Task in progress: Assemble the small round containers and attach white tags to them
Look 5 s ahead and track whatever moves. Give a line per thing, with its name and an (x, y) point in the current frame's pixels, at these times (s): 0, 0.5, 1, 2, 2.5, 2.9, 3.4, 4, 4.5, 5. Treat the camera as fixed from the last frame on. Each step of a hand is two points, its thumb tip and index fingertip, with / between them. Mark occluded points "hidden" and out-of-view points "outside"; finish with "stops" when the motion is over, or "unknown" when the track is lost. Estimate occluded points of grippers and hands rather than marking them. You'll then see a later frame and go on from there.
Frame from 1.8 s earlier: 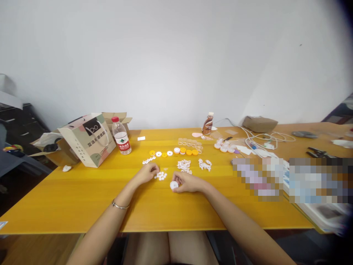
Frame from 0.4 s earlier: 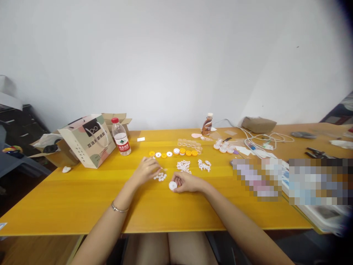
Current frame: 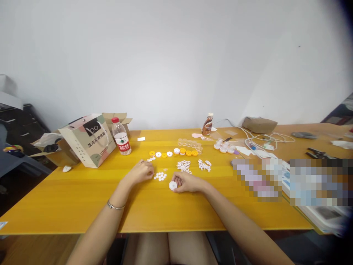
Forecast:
white round lid: (173, 185) (173, 186) (173, 186) (172, 186) (173, 185) (173, 185) (174, 177) (157, 155) stops
left hand: (152, 173)/(152, 176) (155, 177)/(156, 179) (174, 186)/(174, 186) (170, 173)/(170, 175) (162, 169)/(162, 170) (163, 169)/(162, 170) (171, 177)/(174, 177) (157, 157)/(158, 158) (161, 154)/(161, 157) (176, 182)/(175, 179)
right hand: (176, 192)/(174, 183) (176, 192)/(174, 183) (175, 191)/(175, 184) (175, 191)/(174, 184) (175, 191)/(174, 183) (175, 191)/(173, 183) (174, 181)/(174, 176) (176, 168)/(174, 164) (176, 167)/(175, 165) (190, 154)/(190, 151)

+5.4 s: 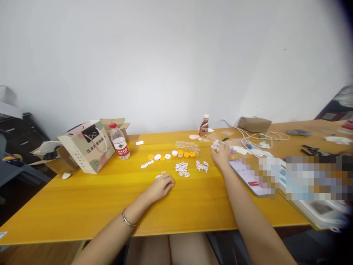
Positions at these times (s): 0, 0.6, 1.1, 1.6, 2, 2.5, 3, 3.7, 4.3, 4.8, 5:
round white and orange container: hidden (219, 150) (216, 150) (178, 171) (170, 178) (166, 177) stops
left hand: (172, 184)/(174, 186) (171, 182)/(173, 184) (148, 166)/(149, 166) (173, 180)/(169, 171) (173, 181)/(169, 181) (169, 179)/(169, 178) stops
right hand: (213, 148)/(219, 141) (217, 152)/(217, 146) (212, 149)/(215, 148) (176, 161)/(182, 166) (169, 168)/(174, 173) (170, 172)/(170, 166) (169, 175)/(168, 167) (169, 175)/(169, 167) (168, 175)/(169, 172) (179, 162)/(180, 158) (189, 153)/(193, 151)

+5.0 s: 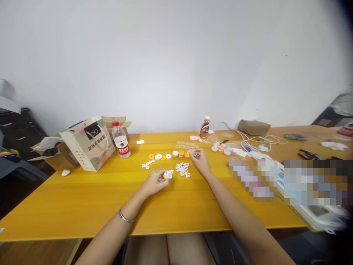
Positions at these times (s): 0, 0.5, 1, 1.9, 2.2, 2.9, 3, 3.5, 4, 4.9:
round white and orange container: (168, 174) (168, 175) (168, 175) (168, 178) (169, 179) (175, 184) (175, 186) (178, 193) stops
small white plastic tag: hidden hidden hidden hidden hidden (184, 161) (180, 163) (173, 171) (170, 174) (171, 177)
left hand: (168, 179)/(170, 176) (168, 179)/(170, 175) (169, 180)/(170, 176) (170, 181)/(170, 180) (172, 182)/(170, 180) (175, 190)/(178, 181) (176, 192)/(178, 183) (171, 178)/(171, 173) (169, 177)/(171, 172) (171, 179)/(171, 180)
right hand: (190, 153)/(194, 151) (199, 151)/(202, 150) (200, 153)/(204, 150) (171, 175)/(172, 175) (169, 176)/(172, 179) (179, 160)/(182, 161) (176, 164)/(180, 164) (173, 173)/(171, 174) (171, 174)/(166, 173) (173, 178)/(166, 180)

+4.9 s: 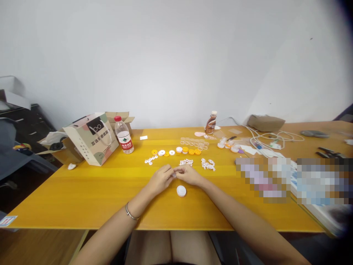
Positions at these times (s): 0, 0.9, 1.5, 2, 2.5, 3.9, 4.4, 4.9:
small white plastic tag: (174, 174) (174, 172) (174, 167) (172, 168) stops
left hand: (174, 176)/(175, 177) (173, 173)/(173, 173) (171, 168)/(174, 166) (170, 166)/(171, 165) (169, 165)/(170, 164) (172, 169)/(172, 166) (172, 169)/(171, 169) (171, 169)/(168, 171)
right hand: (177, 175)/(170, 176) (174, 169)/(173, 175) (174, 164)/(170, 167) (174, 167)/(170, 167) (171, 171)/(170, 164) (174, 167)/(173, 167) (173, 169)/(173, 168) (176, 167)/(177, 169)

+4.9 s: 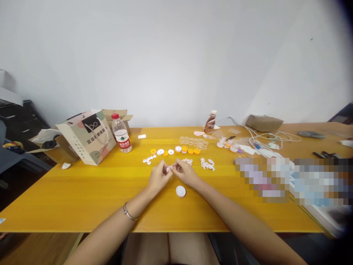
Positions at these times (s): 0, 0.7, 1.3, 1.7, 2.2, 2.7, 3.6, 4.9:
small white plastic tag: (169, 169) (165, 163) (168, 165) (170, 169) (169, 169) (170, 169) (172, 169) (173, 169)
small white plastic tag: hidden hidden (185, 159) (173, 169) (173, 167) (174, 169) (175, 170) hidden
left hand: (170, 169)/(167, 171) (165, 164)/(168, 161) (168, 166)/(170, 160) (171, 170)/(173, 163) (172, 169)/(169, 167) (170, 169)/(172, 170) (171, 170)/(173, 171) (173, 171)/(169, 176)
right hand: (175, 167)/(175, 168) (187, 158)/(186, 159) (186, 158)/(185, 160) (173, 170)/(172, 169) (174, 168)/(173, 168) (175, 170)/(177, 171) (175, 169)/(173, 169) (176, 169)/(178, 170)

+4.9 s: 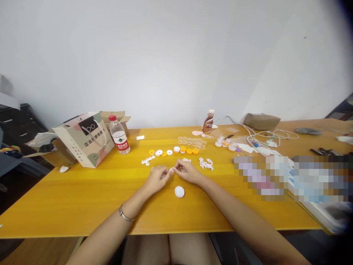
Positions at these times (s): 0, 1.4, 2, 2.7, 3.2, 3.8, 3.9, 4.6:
small white plastic tag: (172, 170) (171, 170) (170, 170) (166, 169) (164, 167) (168, 167) (170, 167) hidden
left hand: (172, 171)/(168, 177) (168, 171)/(166, 177) (168, 172)/(165, 177) (165, 170)/(162, 177) (164, 170)/(161, 176) (168, 168)/(165, 176) (169, 169)/(166, 176) (171, 173)/(171, 176)
right hand: (174, 169)/(177, 171) (174, 170)/(176, 171) (173, 170)/(175, 171) (178, 163)/(181, 166) (183, 159)/(183, 160) (183, 158)/(184, 163) (180, 161)/(178, 162) (195, 151)/(195, 151)

